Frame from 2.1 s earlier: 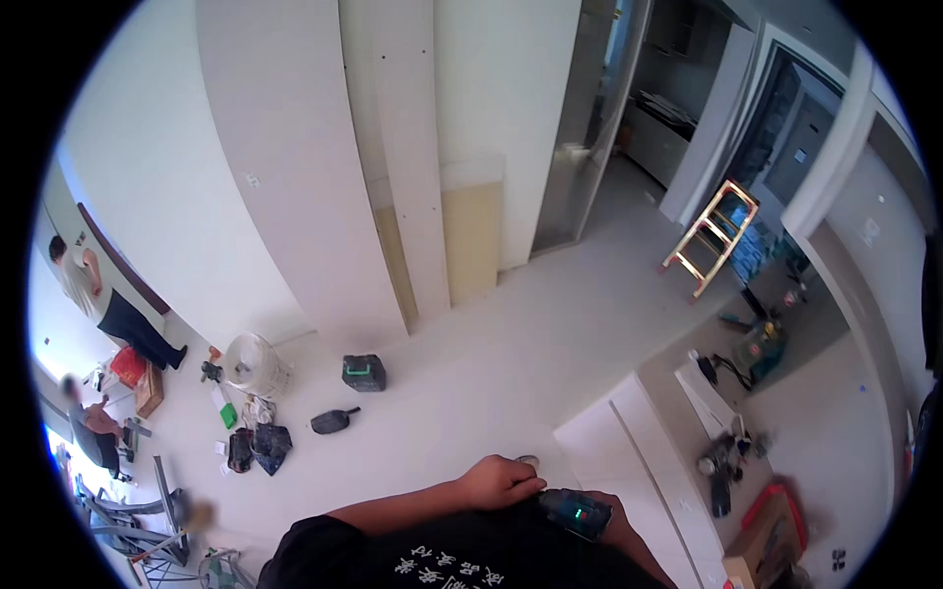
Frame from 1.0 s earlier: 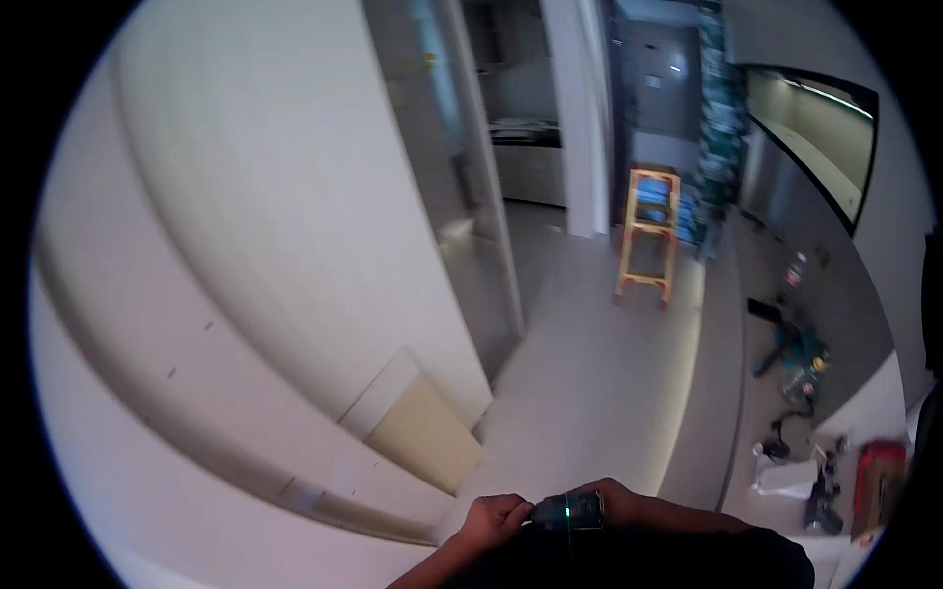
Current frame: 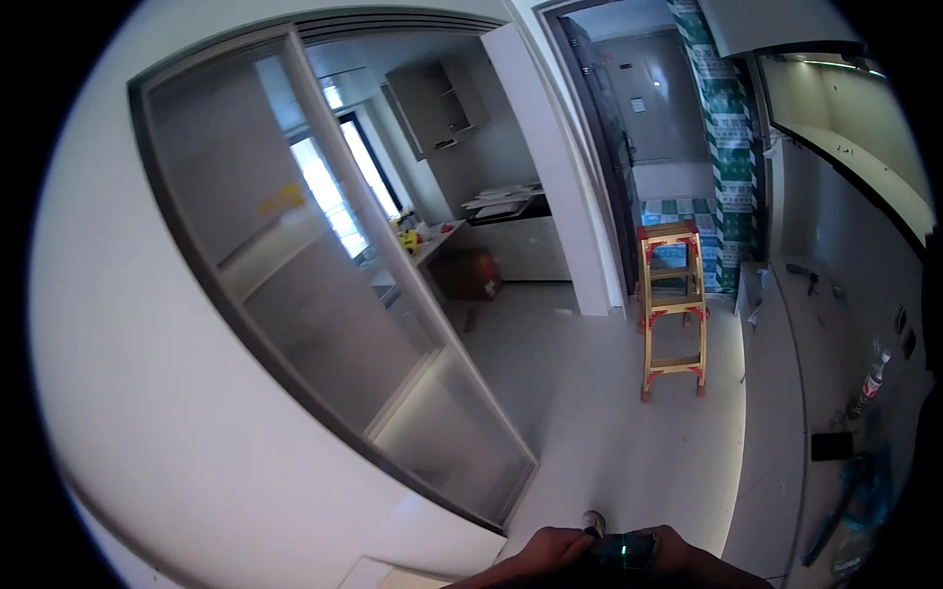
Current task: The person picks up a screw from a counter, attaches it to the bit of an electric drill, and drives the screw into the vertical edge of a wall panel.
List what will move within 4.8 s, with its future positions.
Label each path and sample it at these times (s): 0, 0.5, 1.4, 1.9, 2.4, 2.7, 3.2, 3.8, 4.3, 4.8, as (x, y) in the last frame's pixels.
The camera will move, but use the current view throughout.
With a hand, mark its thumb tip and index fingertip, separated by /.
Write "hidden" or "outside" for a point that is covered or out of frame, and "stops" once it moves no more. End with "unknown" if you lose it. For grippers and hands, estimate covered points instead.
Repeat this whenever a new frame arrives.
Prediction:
blue-black cordless drill: (623, 551) (646, 454) (751, 357) (782, 326) (792, 357) (800, 363) (817, 374) (817, 369) (818, 379) (825, 390)
red magnetic bit sleeve: hidden hidden hidden hidden (809, 336) (827, 358) (839, 368) (837, 364) (841, 372) (846, 382)
left hand: (588, 543)/(584, 546) (620, 422)/(620, 428) (749, 312)/(743, 318) (788, 287)/(785, 291) (796, 306)/(802, 307) (785, 319)/(801, 316) (787, 321)/(802, 317) (786, 319)/(800, 318) (788, 324)/(803, 320) (774, 313)/(782, 314)
right hand: (627, 571)/(623, 550) (649, 456)/(650, 439) (758, 350)/(762, 335) (782, 316)/(795, 310) (785, 335)/(795, 343) (791, 354)/(815, 353) (816, 378)/(831, 369) (815, 377)/(831, 366) (816, 383)/(833, 374) (819, 396)/(837, 386)

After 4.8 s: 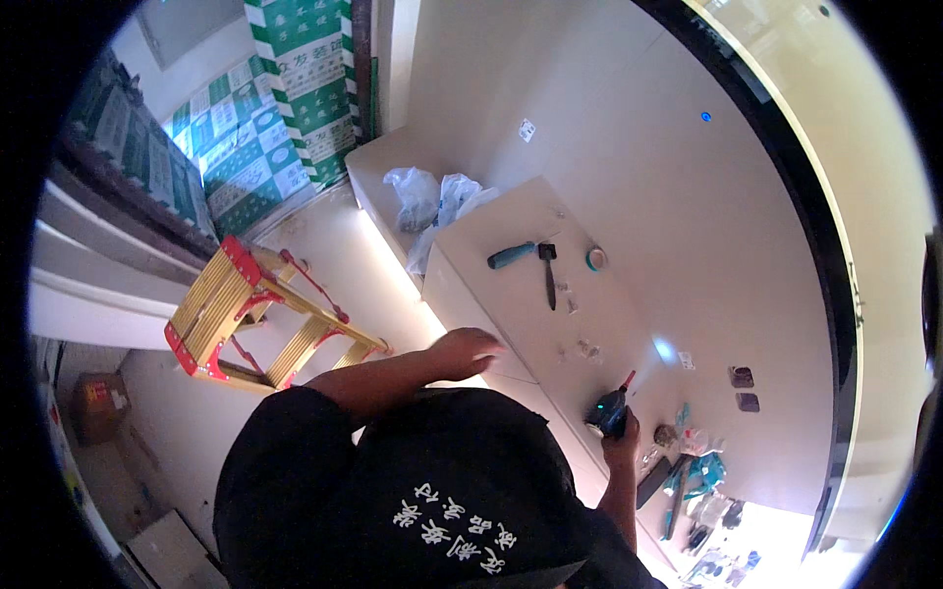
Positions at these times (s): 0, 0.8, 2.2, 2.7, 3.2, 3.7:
clear plastic bag of hardware: (413, 197) (413, 197) (359, 154) (498, 270) (624, 360) (590, 337)
left hand: (491, 363)/(501, 348) (408, 259)/(408, 262) (395, 131)/(390, 127) (550, 167)/(549, 152) (641, 321)/(655, 294) (543, 334)/(547, 309)
right hand: (607, 433)/(626, 408) (819, 378)/(852, 385) (796, 387)/(870, 410) (654, 547)/(663, 542) (583, 583)/(592, 578) (572, 507)/(586, 500)

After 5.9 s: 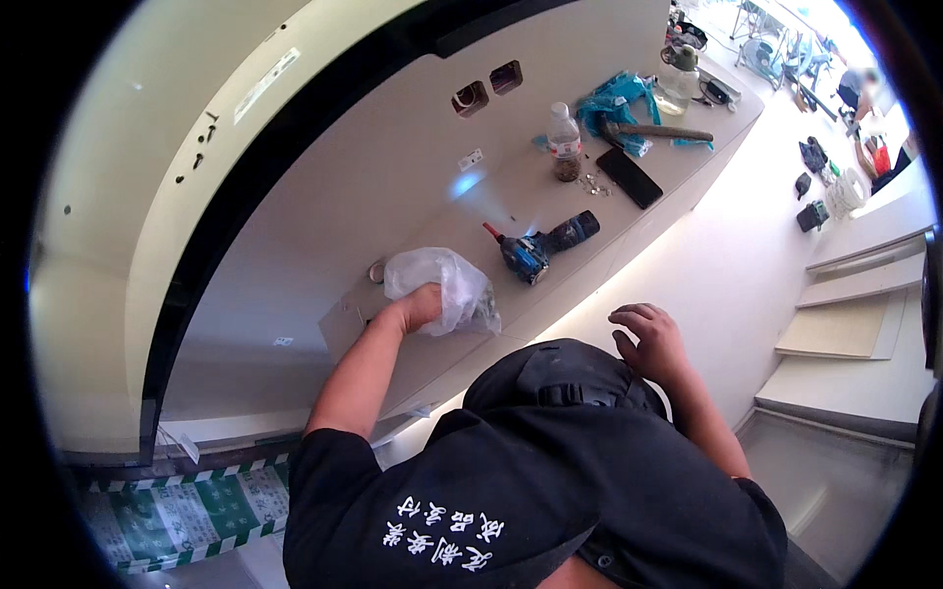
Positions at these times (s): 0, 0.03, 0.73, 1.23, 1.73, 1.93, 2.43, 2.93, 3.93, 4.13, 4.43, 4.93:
blue-black cordless drill: (525, 258) (525, 258) (525, 258) (525, 258) (525, 258) (525, 258) (525, 256) (530, 255) (798, 419) (814, 387) (840, 321) (873, 270)
red magnetic bit sleeve: (491, 230) (491, 230) (491, 230) (491, 230) (491, 230) (491, 230) (489, 230) (502, 212) (801, 363) (814, 334) (838, 275) (870, 230)
clear plastic bag of hardware: (445, 289) (445, 289) (430, 294) (439, 300) (426, 301) (424, 304) (416, 278) stops
handful of connector screws: hidden hidden hidden hidden hidden hidden (367, 375) (442, 419) (773, 326) hidden hidden hidden
left hand: (460, 306)/(466, 303) (458, 309)/(463, 304) (464, 310)/(460, 295) (474, 317)/(471, 302) (441, 299)/(441, 287) (411, 312)/(407, 300) (351, 367)/(358, 358) (436, 401)/(453, 400) (788, 320)/(789, 326) (807, 307)/(805, 313) (830, 263)/(829, 271) (864, 217)/(863, 224)
right hand: (619, 336)/(614, 322) (619, 336)/(614, 323) (634, 336)/(631, 323) (627, 335)/(624, 321) (616, 335)/(612, 323) (605, 321)/(601, 309) (563, 257)/(539, 233) (556, 264)/(539, 231) (787, 429)/(800, 405) (806, 398)/(815, 377) (835, 329)/(842, 312) (867, 270)/(874, 262)

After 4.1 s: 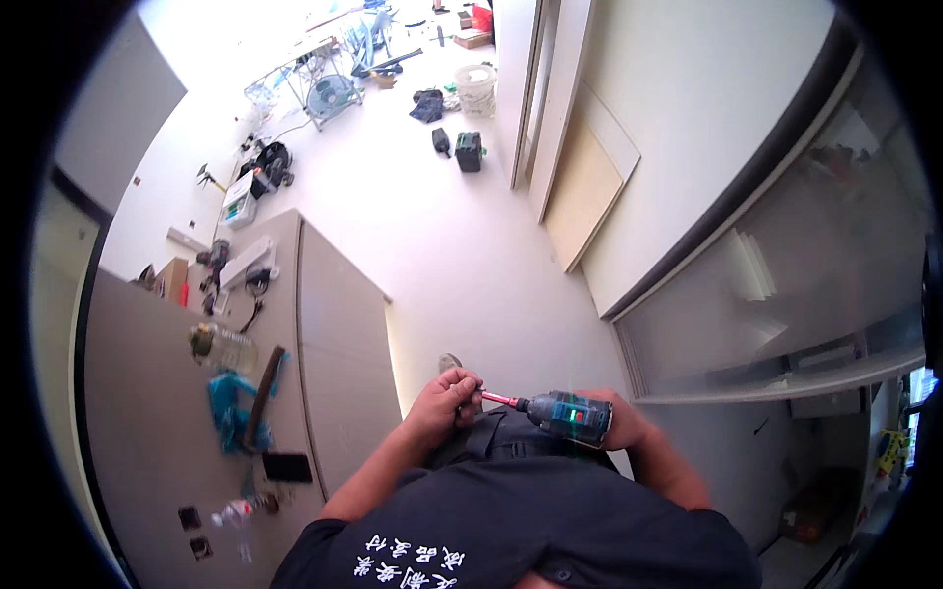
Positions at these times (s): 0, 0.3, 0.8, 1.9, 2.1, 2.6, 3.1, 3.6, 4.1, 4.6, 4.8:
blue-black cordless drill: (570, 415) (520, 315) (505, 182) (517, 76) (525, 57) (542, 68) (526, 38) (493, 48) (488, 46) stops
red magnetic bit sleeve: (500, 398) (465, 294) (460, 162) (490, 61) (502, 50) (523, 64) (515, 44) (489, 16) (485, 4) (480, 14) (481, 15)
left hand: (469, 377)/(476, 381) (451, 280)/(459, 287) (446, 152)/(453, 158) (480, 44)/(483, 50) (484, 23)/(493, 29) (501, 16)/(506, 19) outside/(501, 4) (485, 9)/(492, 8) stops
right hand: (572, 439)/(558, 410) (524, 337)/(513, 304) (498, 198)/(498, 173) (508, 82)/(520, 77) (506, 61)/(515, 57) (549, 62)/(532, 64) (511, 34)/(515, 35) (477, 43)/(498, 43) (488, 37)/(494, 42) (476, 37)/(493, 38) (480, 34)/(494, 36)

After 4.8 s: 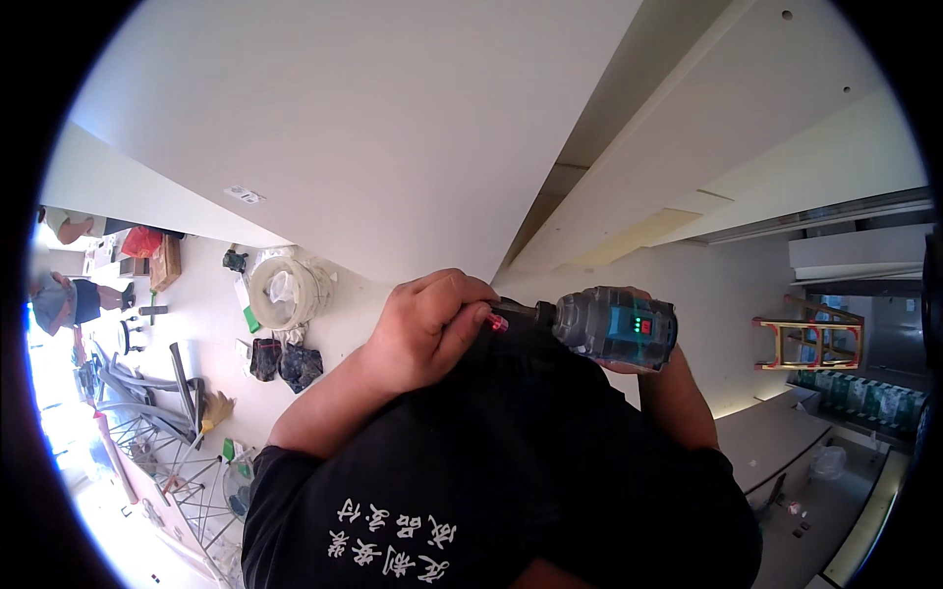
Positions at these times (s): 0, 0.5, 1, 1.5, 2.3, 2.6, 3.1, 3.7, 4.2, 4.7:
blue-black cordless drill: (616, 328) (623, 331) (623, 343) (623, 363) (635, 373) (639, 375) (623, 381) (617, 373) (594, 367) (590, 344)
red magnetic bit sleeve: (495, 321) (465, 288) (486, 283) (500, 296) (499, 332) (506, 335) (535, 345) (519, 331) (501, 328) (502, 304)
handful of connector screws: hidden (442, 310) hidden hidden hidden hidden hidden (468, 309) hidden hidden
left hand: (481, 308)/(489, 298) (440, 272)/(452, 265) (467, 260)/(477, 271) (486, 277)/(496, 288) (498, 342)/(495, 319) (507, 350)/(508, 323) (535, 363)/(534, 334) (458, 252)/(473, 274) (471, 261)/(479, 276) (485, 235)/(493, 258)
right hand: (613, 344)/(584, 303) (606, 365)/(591, 306) (597, 374)/(587, 303) (599, 373)/(590, 319) (608, 404)/(606, 346) (621, 408)/(608, 349) (608, 410)/(594, 348) (602, 406)/(588, 340) (588, 399)/(573, 335) (588, 386)/(577, 319)

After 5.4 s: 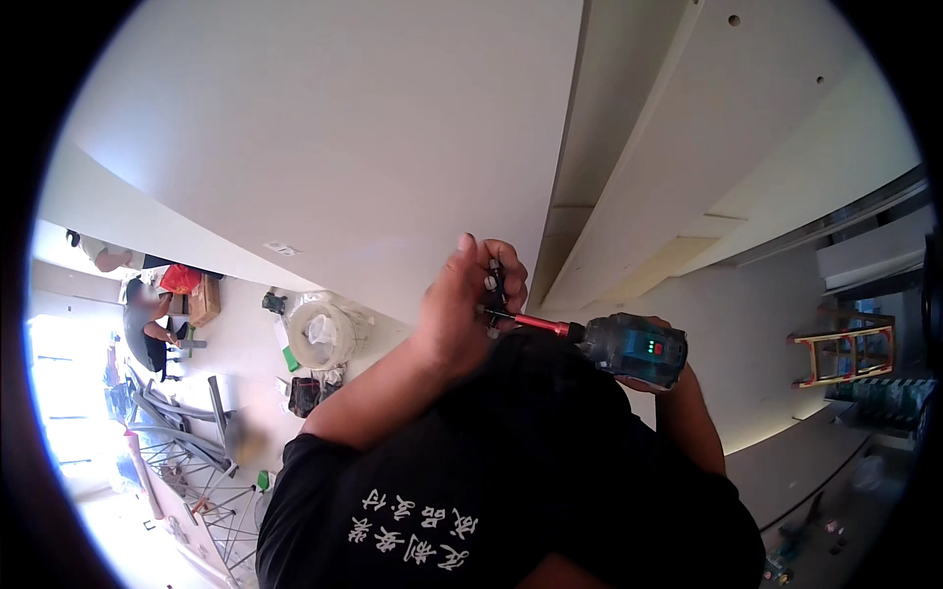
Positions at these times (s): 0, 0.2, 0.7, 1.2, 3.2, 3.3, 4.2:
blue-black cordless drill: (635, 349) (651, 338) (676, 324) (687, 336) (655, 364) (655, 363) (659, 379)
red magnetic bit sleeve: (541, 324) (558, 319) (582, 301) (599, 308) (547, 345) (547, 346) (537, 363)
handful of connector screws: (494, 280) (509, 283) (537, 300) hidden hidden hidden hidden
single connector screw with white tip: (497, 314) (506, 308) (530, 289) (548, 297) (500, 344) (500, 345) (487, 363)
left hand: (467, 234)/(509, 268) (469, 224)/(517, 260) (573, 313)/(571, 269) (610, 321)/(607, 302) (553, 366)/(549, 338) (552, 366)/(548, 341) (549, 384)/(543, 353)
right hand: (613, 382)/(610, 329) (631, 360)/(615, 318) (686, 311)/(640, 299) (683, 345)/(660, 313) (640, 400)/(627, 343) (641, 401)/(627, 343) (640, 405)/(620, 356)

